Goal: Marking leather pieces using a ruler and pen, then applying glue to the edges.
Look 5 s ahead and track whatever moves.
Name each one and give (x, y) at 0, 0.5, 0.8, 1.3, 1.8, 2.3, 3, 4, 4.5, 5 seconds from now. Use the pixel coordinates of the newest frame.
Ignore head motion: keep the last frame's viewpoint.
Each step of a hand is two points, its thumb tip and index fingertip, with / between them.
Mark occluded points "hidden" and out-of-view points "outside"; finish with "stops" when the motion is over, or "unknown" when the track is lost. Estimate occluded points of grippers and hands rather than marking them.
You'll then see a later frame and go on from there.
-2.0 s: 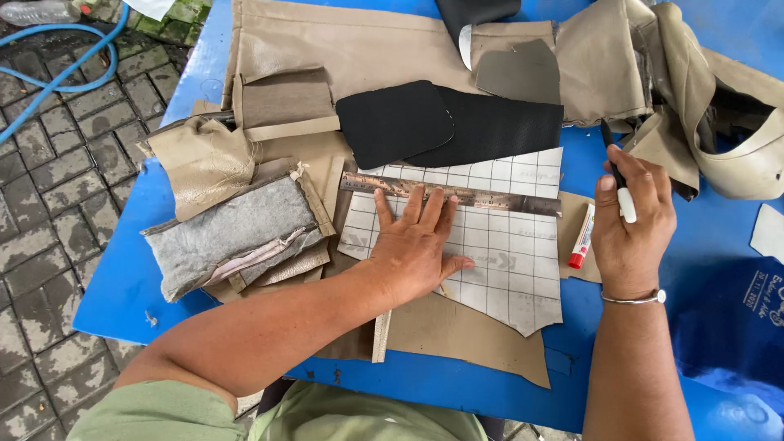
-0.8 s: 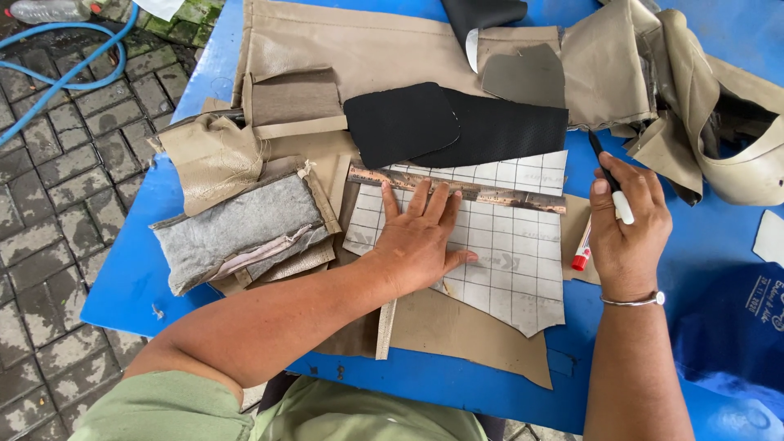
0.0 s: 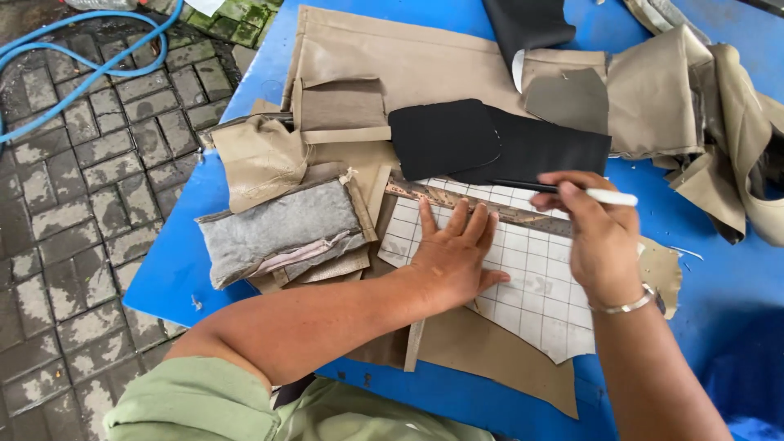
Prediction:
metal ruler: (490, 212) (461, 201) (488, 209) (488, 211) (491, 210) (489, 211) (495, 214) (491, 213) (491, 213) (488, 241)
black pen with white cap: (566, 191) (455, 141) (456, 109) (483, 58) (473, 163) (462, 168) (501, 177) (641, 216) (671, 227) (693, 219)
small rounded black leather piece with marked white back: (443, 138) (437, 132) (433, 117) (445, 110) stops
left hand: (509, 275)/(493, 216) (502, 274)/(489, 220) (504, 275)/(490, 221) (506, 276)/(493, 215) (505, 278)/(492, 221) (504, 279)/(489, 228) (505, 276)/(491, 222) (506, 278)/(492, 224) (509, 278)/(495, 217) (502, 309)/(489, 244)
right hand: (563, 184)/(551, 180) (448, 177)/(441, 153) (459, 128)/(444, 127) (472, 52)/(465, 18) (468, 159)/(463, 154) (455, 163)/(450, 157) (496, 175)/(489, 170) (634, 212)/(625, 205) (670, 222)/(653, 220) (692, 216)/(680, 207)

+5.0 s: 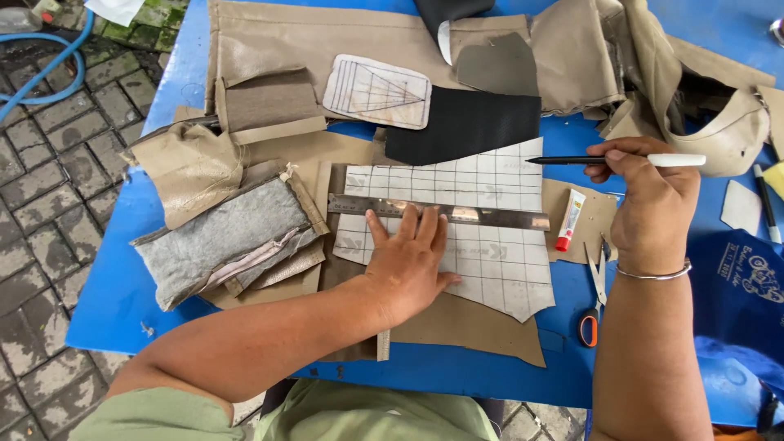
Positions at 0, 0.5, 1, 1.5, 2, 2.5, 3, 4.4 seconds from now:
metal ruler: (439, 213) (437, 205) (438, 210) (437, 197) (438, 207) (426, 225) (433, 228) (422, 228)
black pen with white cap: (615, 160) (562, 156) (573, 153) (511, 170) (490, 197) (487, 214) (545, 191) (386, 185)
left hand: (461, 276)/(441, 217) (460, 278)/(440, 210) (465, 311)/(444, 251) (448, 290)/(444, 225) (450, 275)/(440, 210) (452, 295)/(437, 229) (455, 299)/(439, 230) (452, 300)/(436, 248)
right hand: (614, 157)/(602, 150) (562, 149)/(552, 143) (558, 156)/(555, 137) (492, 198)/(494, 162) (477, 228)/(470, 196) (493, 243)/(468, 220) (536, 204)/(526, 186) (376, 193)/(372, 184)

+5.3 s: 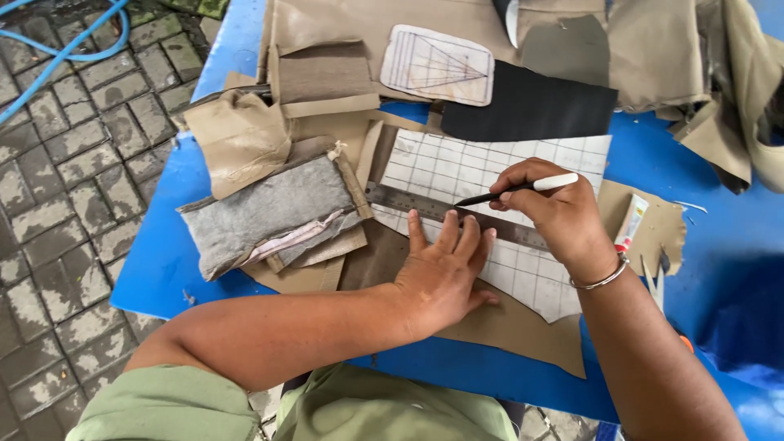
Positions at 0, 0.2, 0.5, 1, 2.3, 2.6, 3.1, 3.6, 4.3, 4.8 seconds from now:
metal ruler: (480, 224) (476, 223) (477, 224) (480, 226) (487, 248) (486, 245) (486, 244) (474, 239) (479, 244) (486, 245)
black pen with white cap: (516, 191) (560, 202) (628, 221) (687, 239) (630, 205) (630, 206) (545, 207) (440, 198) (462, 207) (545, 219)
left hand: (494, 298)/(489, 236) (496, 297)/(489, 236) (496, 298)/(490, 230) (496, 299)/(490, 233) (501, 332)/(495, 256) (502, 332)/(494, 252) (503, 334)/(494, 252) (502, 330)/(493, 255) (496, 329)/(491, 256) (496, 328)/(493, 254)
right hand: (502, 196)/(496, 192) (547, 209)/(540, 202) (616, 226)/(605, 221) (669, 244)/(661, 237) (615, 206)/(613, 195) (614, 207)/(610, 195) (537, 213)/(525, 201) (434, 204)/(423, 193) (451, 214)/(444, 205) (537, 223)/(525, 216)

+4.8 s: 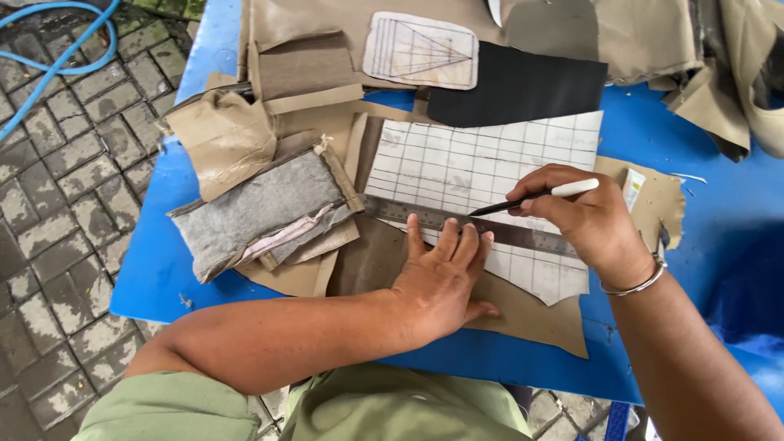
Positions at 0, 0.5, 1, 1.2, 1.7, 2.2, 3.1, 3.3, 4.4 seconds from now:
metal ruler: (479, 229) (477, 228) (472, 250) (475, 256) (472, 265) (470, 280) stops
black pen with white cap: (534, 198) (653, 227) (708, 230) (665, 208) (528, 183) (690, 152) (519, 256) (514, 256) (631, 267)
left hand: (493, 312)/(487, 238) (496, 311)/(486, 235) (493, 338)/(481, 257) (490, 343)/(483, 264) (487, 359)/(486, 274) (486, 373)/(490, 288) stops
right hand: (526, 202)/(514, 197) (645, 234)/(634, 223) (691, 229)/(680, 218) (649, 207)/(641, 187) (519, 200)/(511, 166) (677, 174)/(681, 137) (513, 260)/(491, 255) (509, 260)/(488, 255) (617, 271)/(600, 272)

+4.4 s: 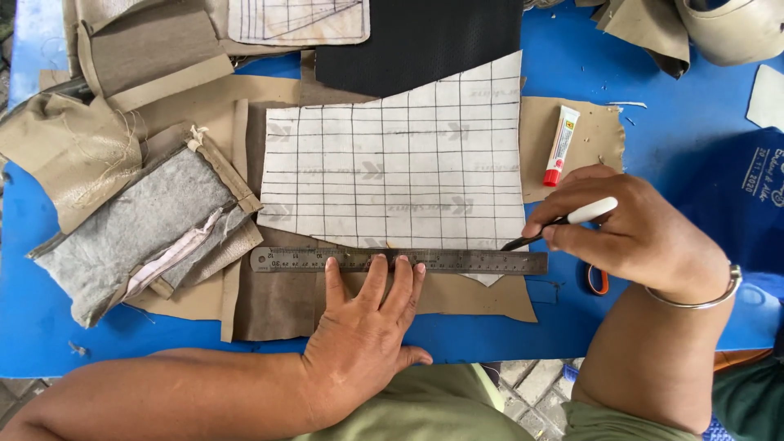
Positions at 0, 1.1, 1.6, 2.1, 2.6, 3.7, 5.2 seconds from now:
metal ruler: (399, 261) (404, 256) (405, 242) stops
black pen with white cap: (560, 225) (545, 159) (549, 160) (543, 162) (537, 163) (529, 180) (389, 227)
left hand: (432, 361)/(420, 267) (362, 264)/(383, 247) (366, 242)/(396, 230) (363, 247)/(392, 227) (434, 326)/(424, 249) (434, 331)/(423, 250) (436, 332)/(417, 251)
right hand: (545, 233)/(529, 235) (534, 174)/(515, 146) (532, 175)/(519, 146) (528, 175)/(513, 147) (523, 178)/(507, 147) (525, 183)/(506, 148) (396, 233)/(384, 219)

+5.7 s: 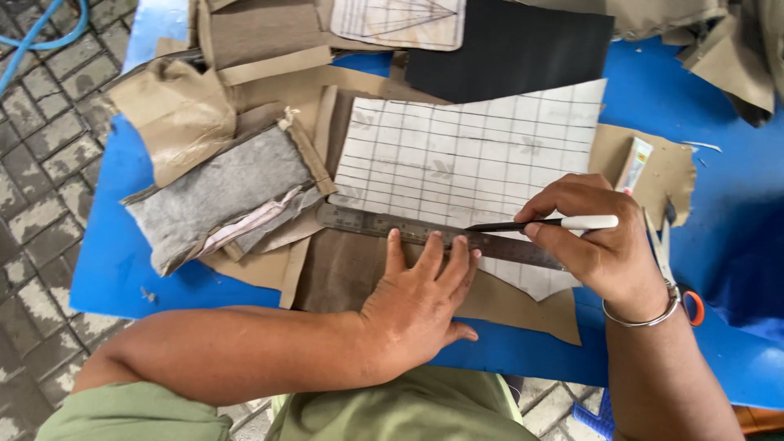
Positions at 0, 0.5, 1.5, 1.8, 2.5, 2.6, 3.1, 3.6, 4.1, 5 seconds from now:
metal ruler: (456, 239) (451, 238) (462, 250) (459, 248) (458, 253) (458, 253) (537, 255) (565, 293) (528, 290) (466, 285)
black pen with white cap: (543, 224) (657, 229) (767, 160) (694, 186) (641, 210) (641, 210) (641, 210) (641, 210) (641, 210) hidden
glue tube with red cap: (633, 168) (633, 168) (633, 168) (633, 168) (627, 126) (647, 98) (610, 76) (667, 126) (665, 129) (615, 78)
left hand: (476, 335)/(476, 253) (475, 332)/(476, 249) (451, 262)/(477, 225) (452, 261)/(468, 227) (507, 211)/(504, 169) (526, 175)/(524, 132) (529, 242)/(516, 225) (521, 293)/(525, 291) (526, 335)/(561, 322) (483, 235)/(485, 161)
right hand: (529, 227)/(521, 227) (628, 233)/(613, 232) (707, 160)/(709, 138) (695, 208)/(663, 153) (625, 155)/(631, 135) (630, 124)/(647, 107) (586, 88)/(622, 70) (635, 125)/(655, 129) (633, 127)/(641, 128) (593, 83)/(611, 81)

